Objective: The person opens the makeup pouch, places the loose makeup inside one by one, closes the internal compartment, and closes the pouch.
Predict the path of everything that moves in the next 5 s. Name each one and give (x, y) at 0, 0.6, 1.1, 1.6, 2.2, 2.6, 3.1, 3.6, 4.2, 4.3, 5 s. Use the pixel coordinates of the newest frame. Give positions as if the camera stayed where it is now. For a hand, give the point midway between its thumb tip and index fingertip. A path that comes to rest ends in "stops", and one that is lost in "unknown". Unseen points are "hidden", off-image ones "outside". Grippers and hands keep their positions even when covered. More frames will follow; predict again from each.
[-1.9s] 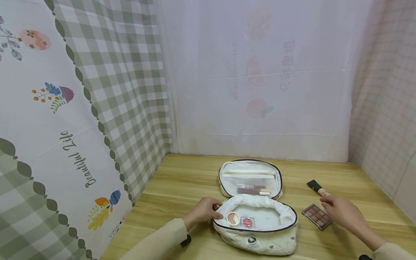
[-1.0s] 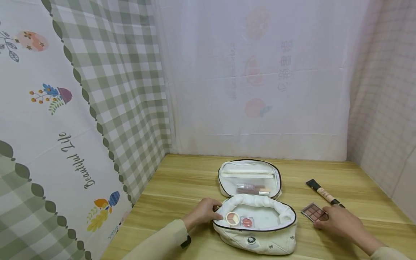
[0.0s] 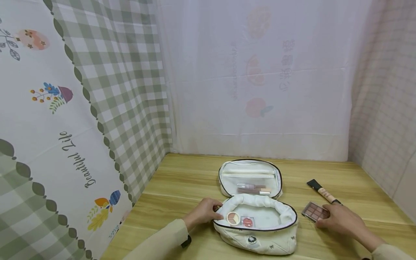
brown eyeshadow palette: (316, 213) (313, 209) (304, 200) (289, 198) (269, 209) (265, 220) stops
right hand: (326, 221) (322, 211) (313, 203) (298, 202) (278, 212) (273, 223) (275, 224) (273, 226) (276, 228) (276, 227) (275, 218)

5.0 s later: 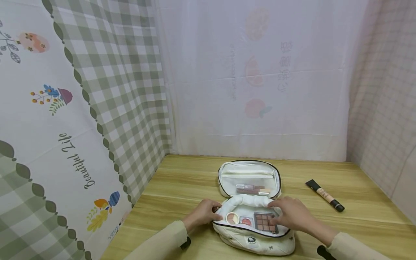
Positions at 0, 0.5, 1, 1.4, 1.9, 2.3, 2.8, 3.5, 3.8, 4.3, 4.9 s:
beige and black foundation tube: (325, 196) (325, 196) (325, 196) (325, 196) (325, 196) (327, 195) (326, 194) (316, 185) (302, 182) (282, 186) (263, 205)
right hand: (274, 218) (290, 200) (311, 193) (326, 189) (339, 196) (337, 203) (337, 202) (329, 192) (314, 189) (295, 193) (276, 210)

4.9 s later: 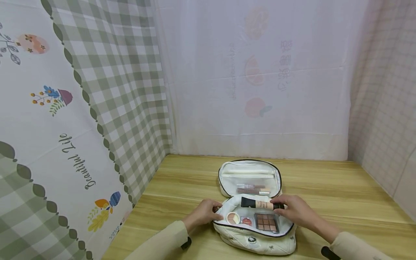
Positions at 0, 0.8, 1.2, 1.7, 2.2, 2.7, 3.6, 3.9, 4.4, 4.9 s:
beige and black foundation tube: (263, 205) (256, 211) stops
left hand: (228, 217) (228, 217) (228, 218) (227, 218) (227, 217) (228, 217) (227, 215) (227, 213) (226, 206) (226, 187)
right hand: (276, 210) (270, 214) (271, 213) (268, 213) (270, 212) (274, 209) (278, 208) (279, 204) (285, 191) (290, 177)

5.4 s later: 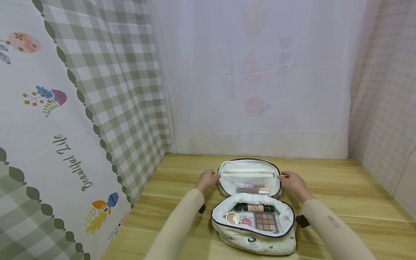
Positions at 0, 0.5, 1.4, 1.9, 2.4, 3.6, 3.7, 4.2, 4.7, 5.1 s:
left hand: (221, 175) (224, 172) (225, 173) (224, 175) (224, 174) (283, 189) stops

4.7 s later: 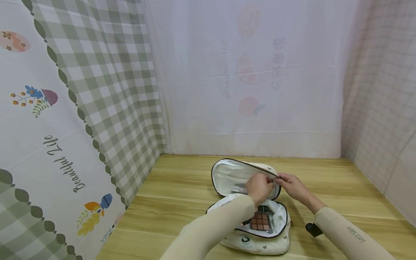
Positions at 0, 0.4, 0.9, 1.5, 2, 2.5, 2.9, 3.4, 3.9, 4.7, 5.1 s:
left hand: (279, 186) (278, 187) (277, 186) (279, 187) (280, 188) (276, 185) (273, 181) (271, 182) (267, 182) (261, 182) (257, 182)

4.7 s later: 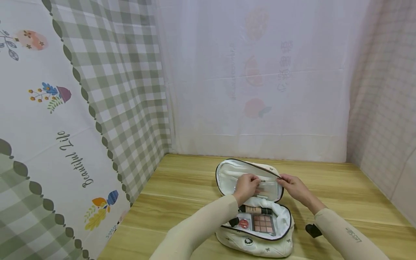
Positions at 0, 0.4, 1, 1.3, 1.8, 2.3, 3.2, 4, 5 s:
left hand: (266, 183) (261, 183) (252, 181) (248, 180) (237, 178) (227, 176) (216, 177) (218, 176) (220, 171)

